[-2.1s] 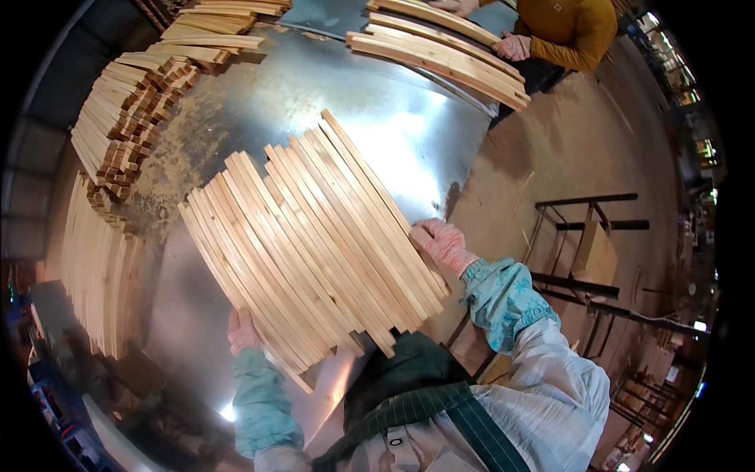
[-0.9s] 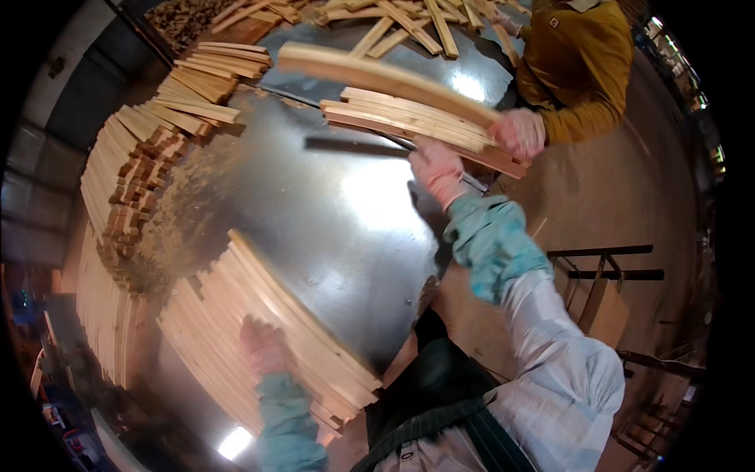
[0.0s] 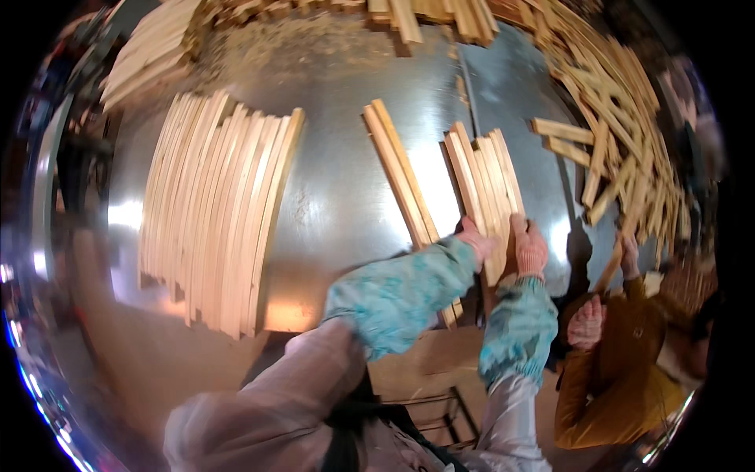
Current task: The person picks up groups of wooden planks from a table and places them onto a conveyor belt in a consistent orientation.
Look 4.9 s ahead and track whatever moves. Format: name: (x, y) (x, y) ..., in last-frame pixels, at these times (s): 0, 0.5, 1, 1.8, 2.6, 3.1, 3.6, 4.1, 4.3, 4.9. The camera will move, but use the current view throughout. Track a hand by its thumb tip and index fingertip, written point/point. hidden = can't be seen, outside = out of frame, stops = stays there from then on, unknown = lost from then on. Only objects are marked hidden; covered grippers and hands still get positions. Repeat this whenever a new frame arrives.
small bundle of wooden planks: (486, 195) (500, 102) (138, 62) (235, 224) stops
single wooden plank: hidden hidden hidden (315, 210) (303, 245) (295, 245) (264, 252) (251, 287) (242, 294) (451, 317)
left hand: (498, 246)/(464, 221) (497, 219)/(439, 138) (137, 138)/(130, 105) (183, 256)/(187, 231) (184, 252)/(186, 228) (191, 248)/(190, 225) (159, 214)/(169, 192) (192, 147)/(187, 161) (153, 141)/(153, 159) (127, 214)/(127, 215)
right hand: (517, 215)/(528, 222) (541, 161)/(570, 154) (154, 140)/(169, 76) (288, 299)/(306, 288) (293, 331)/(267, 315) (282, 327)/(257, 324) (236, 376)/(245, 374) (246, 412)/(267, 408) (225, 411)/(230, 406) (374, 393)/(375, 389)

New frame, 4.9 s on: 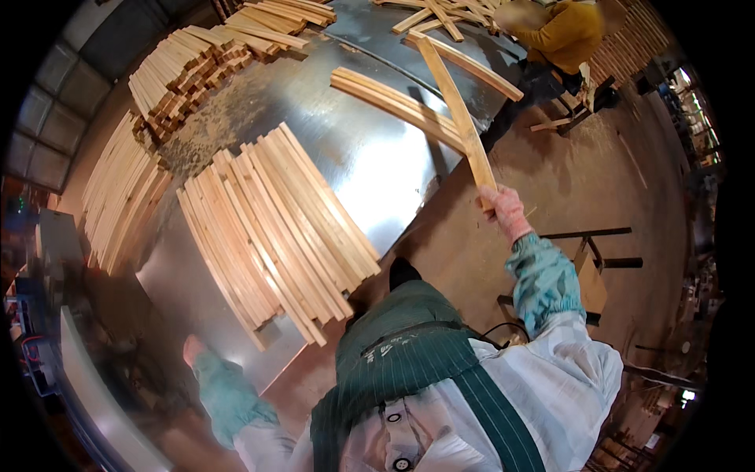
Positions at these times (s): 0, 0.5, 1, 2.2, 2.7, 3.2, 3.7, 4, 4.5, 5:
wide batch of wooden planks: (271, 230) (271, 230) (271, 230) (271, 230) (271, 230) (271, 241) (281, 254) (280, 256) (266, 257) (268, 263)
single wooden plank: (458, 109) (451, 98) (440, 99) hidden hidden hidden hidden hidden hidden hidden
pair of wooden planks: (466, 61) (466, 61) (443, 58) (305, 215) (310, 200) (310, 198) hidden hidden hidden hidden
left hand: (195, 337)/(195, 340) (232, 272)/(218, 280) (264, 268)/(229, 266) (240, 347)/(227, 341) (234, 328)/(224, 322) (212, 291)/(205, 291) (250, 308)/(248, 296) (265, 321)/(256, 309) (279, 317)/(260, 311) (296, 324)/(270, 327)
right hand: (482, 187)/(481, 195) (497, 129)/(509, 134) (487, 92)/(495, 82) (358, 220)/(349, 257) (342, 248)/(357, 251) (344, 195)/(357, 171) (347, 226)/(343, 201) (353, 227)/(344, 211) (332, 191)/(313, 183) (312, 183)/(289, 182)

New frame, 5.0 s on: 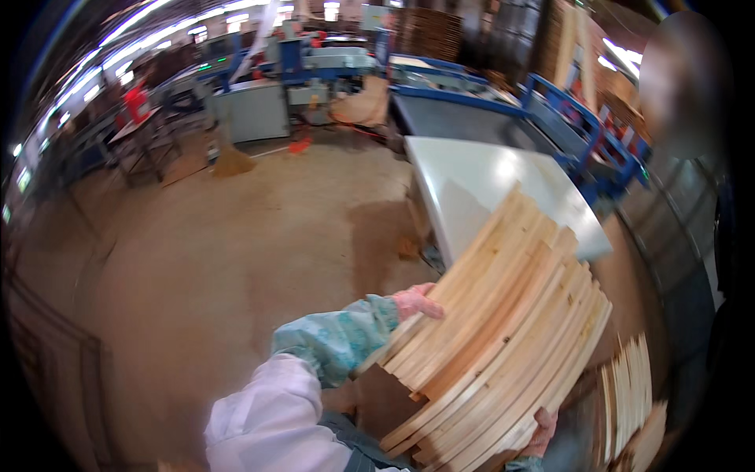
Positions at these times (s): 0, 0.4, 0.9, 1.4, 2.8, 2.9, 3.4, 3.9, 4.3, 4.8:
wide batch of wooden planks: (501, 330) (494, 356) (495, 339) (451, 217) (435, 187) (435, 188) (439, 197) (448, 217) stops
left hand: (440, 313)/(445, 292) (444, 300)/(447, 274) (404, 299)/(423, 263) (377, 179)/(391, 160) (407, 152)/(422, 153) (405, 152)/(424, 151) (430, 213)/(451, 196) (424, 218)/(447, 206) (465, 199)/(484, 196) (458, 204)/(472, 198)
right hand: (540, 409)/(546, 390) (534, 416)/(531, 404) (534, 400)/(531, 393) (474, 237)/(490, 242) (416, 160)/(444, 184) (416, 160)/(445, 183) (446, 233)/(477, 249) (468, 249)/(493, 269) (424, 296)/(445, 303) (424, 323)/(444, 331)

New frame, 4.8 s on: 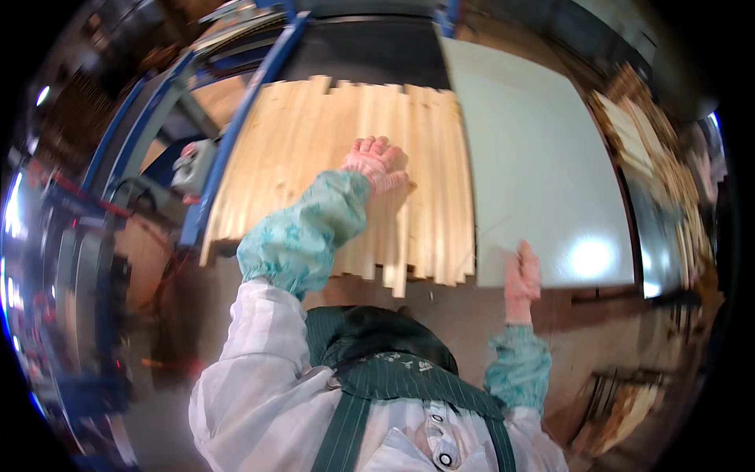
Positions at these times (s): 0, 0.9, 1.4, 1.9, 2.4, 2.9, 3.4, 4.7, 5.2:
left hand: (396, 169)/(385, 147) (226, 112)/(221, 104) (334, 180)/(338, 153) (530, 296)/(544, 263) (603, 290)/(617, 260) (630, 275)/(622, 263) (610, 233)/(607, 202) (647, 300)/(645, 281) (644, 308)/(645, 284)
right hand: (512, 259)/(522, 244) (498, 250)/(515, 242) (492, 260)/(506, 247) (525, 388)/(530, 379) (569, 389)/(568, 387) (611, 353)/(610, 353) (640, 303)/(637, 300) (649, 362)/(646, 362) (671, 308)/(668, 306)

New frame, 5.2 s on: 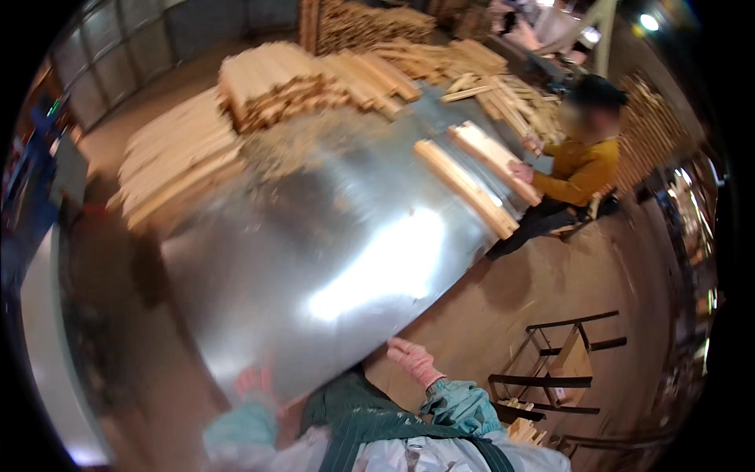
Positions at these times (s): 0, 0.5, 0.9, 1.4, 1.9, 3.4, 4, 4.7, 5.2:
wide layer of wooden planks: (269, 71) (269, 71) (269, 71) (269, 71) (273, 89) (270, 89) (269, 91) (270, 83) (285, 91)
left hand: (286, 404)/(264, 369) (298, 348)/(263, 331) (291, 222)/(258, 198) (250, 120)/(220, 120) (251, 105)/(240, 107) (245, 119)/(234, 120) (251, 113)/(229, 115) (242, 90)/(233, 98) (253, 117)/(245, 129)
right hand: (391, 353)/(391, 343) (416, 272)/(413, 269) (412, 157)/(409, 155) (344, 91)/(350, 77) (321, 87)/(334, 68) (324, 87)/(334, 71) (322, 83)/(335, 68) (324, 75)/(330, 78) (355, 96)/(355, 99)

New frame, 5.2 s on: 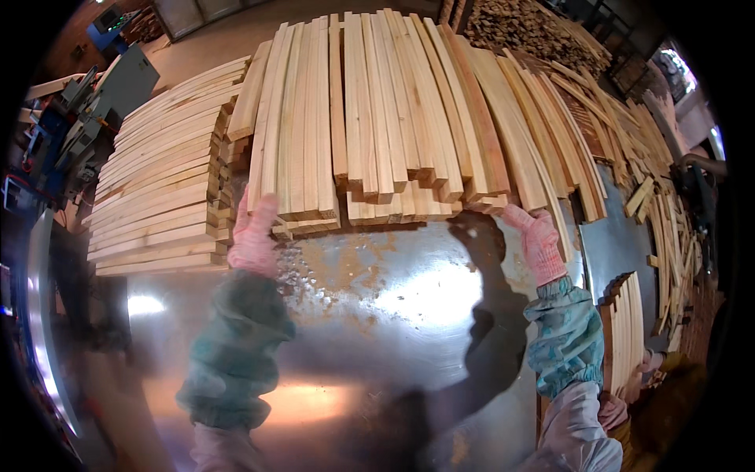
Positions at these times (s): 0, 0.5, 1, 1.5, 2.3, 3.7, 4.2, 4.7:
wide layer of wooden planks: (372, 112) (382, 113) (394, 372) (378, 441) (311, 466) (297, 460) stops
left hand: (258, 188)/(256, 185) (268, 165)/(271, 149) (316, 471)/(299, 431) outside/(293, 471) outside/(239, 463) outside/(223, 455) (210, 463)/(200, 444) (210, 455)/(191, 433)
right hand: (516, 198)/(511, 193) (497, 173)/(494, 181) (485, 454)/(496, 431) outside/(480, 469) outside outside outside outside

